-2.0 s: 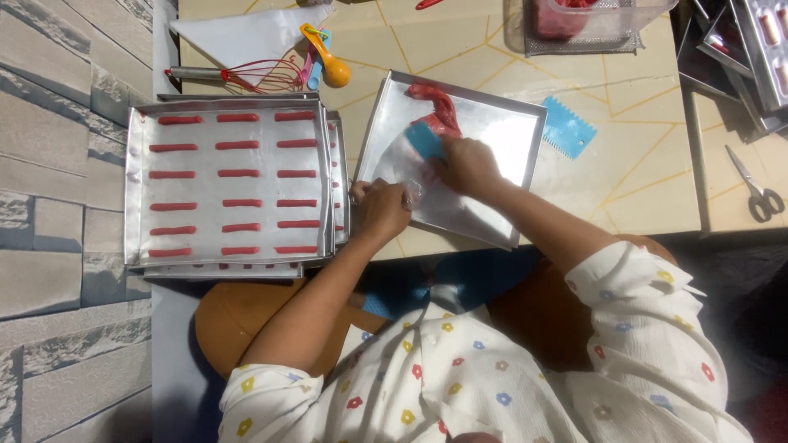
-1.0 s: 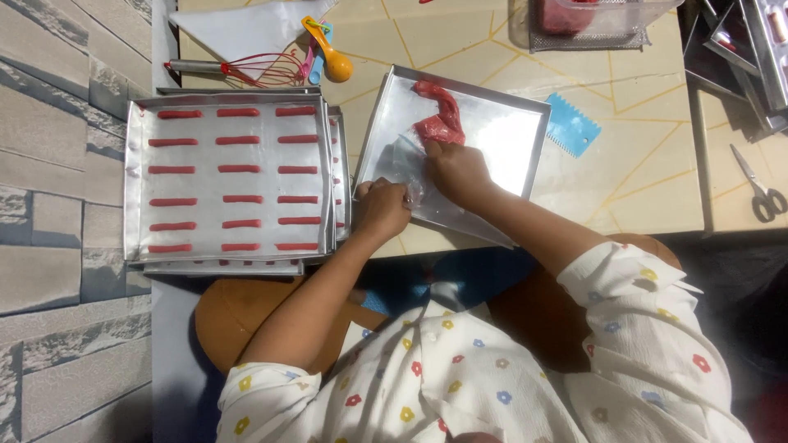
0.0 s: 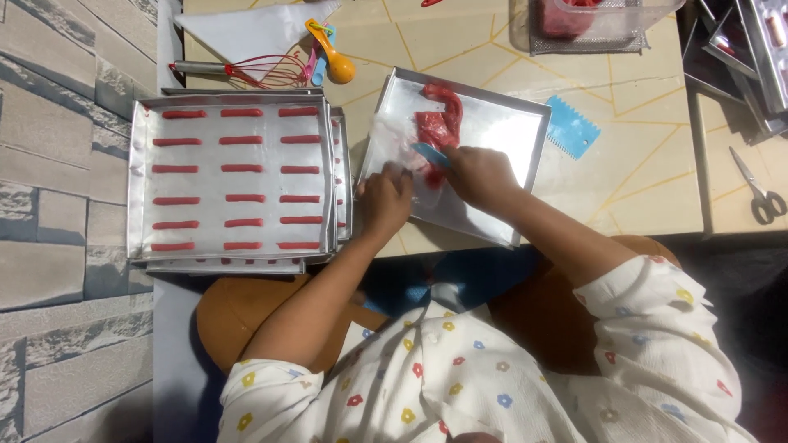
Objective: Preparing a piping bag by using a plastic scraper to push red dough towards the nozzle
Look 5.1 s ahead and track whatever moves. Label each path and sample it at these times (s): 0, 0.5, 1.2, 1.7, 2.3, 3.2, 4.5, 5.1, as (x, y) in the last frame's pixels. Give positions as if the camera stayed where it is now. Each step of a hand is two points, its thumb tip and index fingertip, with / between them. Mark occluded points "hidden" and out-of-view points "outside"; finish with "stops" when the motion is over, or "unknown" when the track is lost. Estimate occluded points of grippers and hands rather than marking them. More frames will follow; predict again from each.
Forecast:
blue plastic scraper with smooth edge: (433, 156) (418, 169) (426, 161) (434, 146) (421, 163) (417, 171) (432, 146) (408, 186)
left hand: (406, 175)/(400, 178) (412, 196)/(405, 207) (411, 195)/(409, 202) (419, 179)/(403, 195) (409, 190)/(408, 196) (408, 201)/(407, 208) (415, 190)/(408, 205) (400, 204)/(401, 209)
right hand: (447, 170)/(445, 161) (428, 188)/(432, 178) (432, 166)/(433, 166) (443, 165)/(449, 155) (428, 169)/(426, 164) (433, 173)/(429, 172) (449, 159)/(450, 156) (432, 194)/(429, 194)

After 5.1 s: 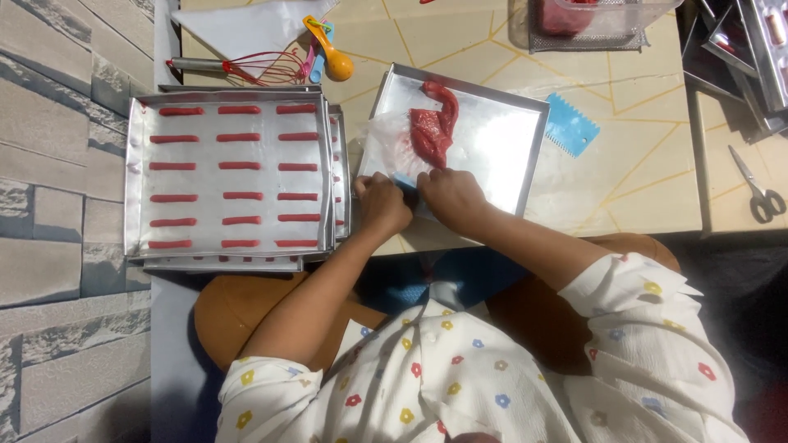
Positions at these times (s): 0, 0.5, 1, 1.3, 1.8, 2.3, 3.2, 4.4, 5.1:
blue plastic scraper with smooth edge: (408, 183) (433, 146) (428, 159) (434, 154) (415, 176) hidden hidden (423, 166) (423, 161)
clear piping bag with red dough: (424, 135) (422, 129) (422, 132) (422, 130) (419, 136) (415, 146) (432, 162) (441, 180) (434, 180)
left hand: (399, 201)/(400, 206) (410, 192)/(404, 203) (407, 191)/(403, 201) (409, 192)/(404, 203) (409, 203)/(403, 201) (426, 215)/(426, 212) (419, 214)/(426, 196) (451, 235)/(431, 198) (449, 221)/(428, 208)
right hand: (431, 192)/(429, 192) (450, 164)/(455, 159) (449, 170)/(450, 173) (452, 168)/(452, 164) (433, 172)/(426, 169) (443, 174)/(442, 175) (466, 136)/(468, 140) (444, 173)/(442, 169) (443, 180)/(443, 167)

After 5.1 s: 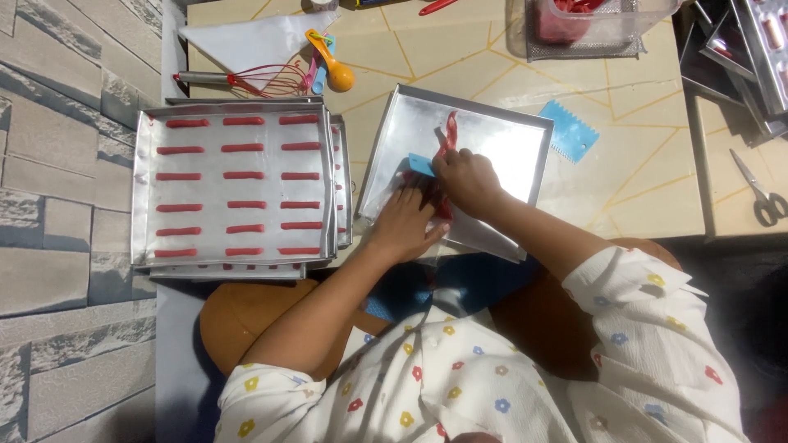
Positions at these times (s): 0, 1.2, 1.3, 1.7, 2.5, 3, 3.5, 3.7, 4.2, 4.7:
blue plastic scraper with smooth edge: (424, 166) (461, 122) (455, 144) (436, 165) (420, 168) (424, 146) (429, 123) (445, 108) (436, 158) (443, 131)
clear piping bag with red dough: (435, 185) (435, 171) (438, 172) (437, 178) (431, 180) (430, 173) (433, 169) stops
left hand: (451, 225)/(429, 213) (443, 224)/(445, 196) (444, 225)/(438, 203) (445, 223)/(441, 201) (442, 227)/(432, 217) (441, 227)/(442, 203) (441, 226)/(448, 195) (441, 225)/(450, 195) (443, 227)/(443, 204) (443, 226)/(452, 196)
right hand: (444, 185)/(444, 172) (469, 125)/(468, 125) (459, 154)/(458, 149) (455, 171)/(449, 164) (446, 177)/(445, 169) (447, 164)/(447, 151) (455, 140)/(454, 132) (461, 124)/(464, 120) (457, 168)/(456, 163) (471, 141)/(468, 135)

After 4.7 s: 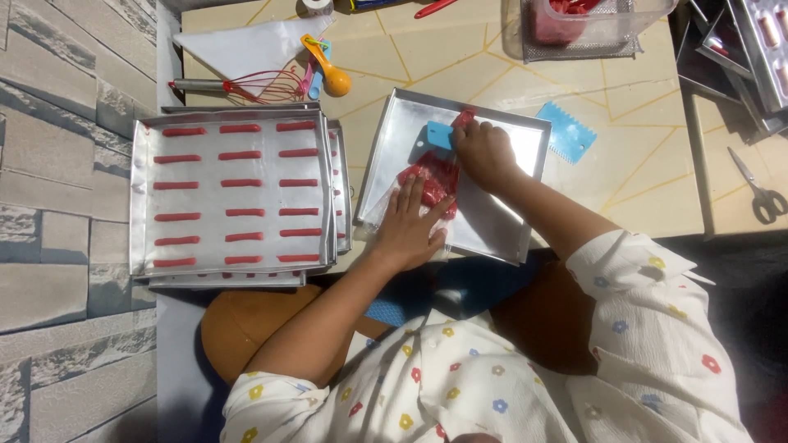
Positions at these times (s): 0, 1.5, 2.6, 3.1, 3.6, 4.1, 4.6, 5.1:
blue plastic scraper with smooth edge: (442, 135) (427, 139) (438, 181) (426, 178) (429, 147) (435, 164) (442, 181) (441, 148)
left hand: (443, 230)/(452, 200) (447, 231)/(449, 206) (458, 254)/(443, 229) (457, 263)/(449, 235) (452, 261)/(452, 226) (452, 260)/(456, 227) (450, 248)/(452, 236) (446, 248)/(457, 231)
right hand: (470, 145)/(467, 138) (454, 154)/(453, 143) (453, 190)/(451, 183) (442, 195)/(441, 178) (445, 158)/(447, 150) (473, 138)/(471, 131) (463, 190)/(460, 184) (466, 158)/(462, 150)

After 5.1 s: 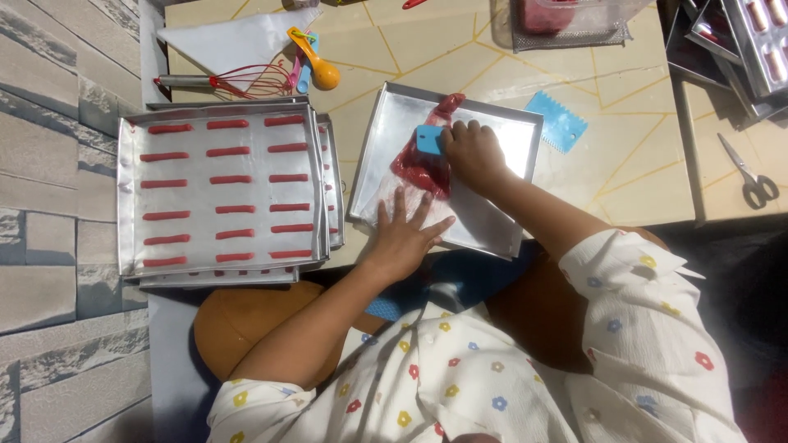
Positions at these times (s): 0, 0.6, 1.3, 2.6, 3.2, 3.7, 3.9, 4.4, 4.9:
blue plastic scraper with smooth edge: (432, 139) (496, 117) (482, 174) (482, 174) (482, 170) (474, 143) (427, 182) (416, 177) (429, 140)
left hand: (439, 239)/(449, 222) (417, 202)/(409, 181) (399, 196)/(395, 195) (385, 183)/(395, 181) (432, 222)/(428, 192) (433, 232)/(442, 209) (441, 237)/(444, 222) (441, 235)/(440, 233) (444, 233)/(440, 231)
right hand: (457, 149)/(453, 141) (502, 143)/(506, 106) (460, 122)/(454, 116) (464, 104)/(459, 114) (491, 184)/(489, 138) (485, 152)/(485, 143) (446, 183)/(436, 175) (437, 185)/(433, 173) (452, 137)/(450, 134)

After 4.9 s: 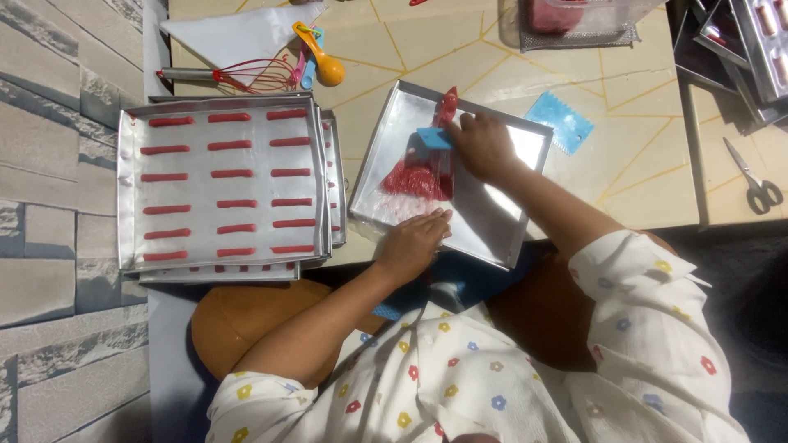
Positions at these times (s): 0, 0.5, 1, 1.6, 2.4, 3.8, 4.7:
blue plastic scraper with smooth edge: (435, 138) (420, 176) (427, 143) (455, 124) (433, 140) (432, 141) (456, 125)
left hand: (449, 232)/(444, 231) (449, 234)/(446, 237) (457, 242)/(454, 236) (454, 236)/(456, 221) (443, 232)/(446, 228) (452, 239)/(449, 233) (428, 222)/(423, 198)
right hand: (458, 136)/(456, 133) (443, 192)/(435, 175) (448, 157)/(442, 144) (469, 129)/(461, 125) (450, 142)/(448, 142) (455, 155)/(447, 142) (465, 134)/(461, 126)

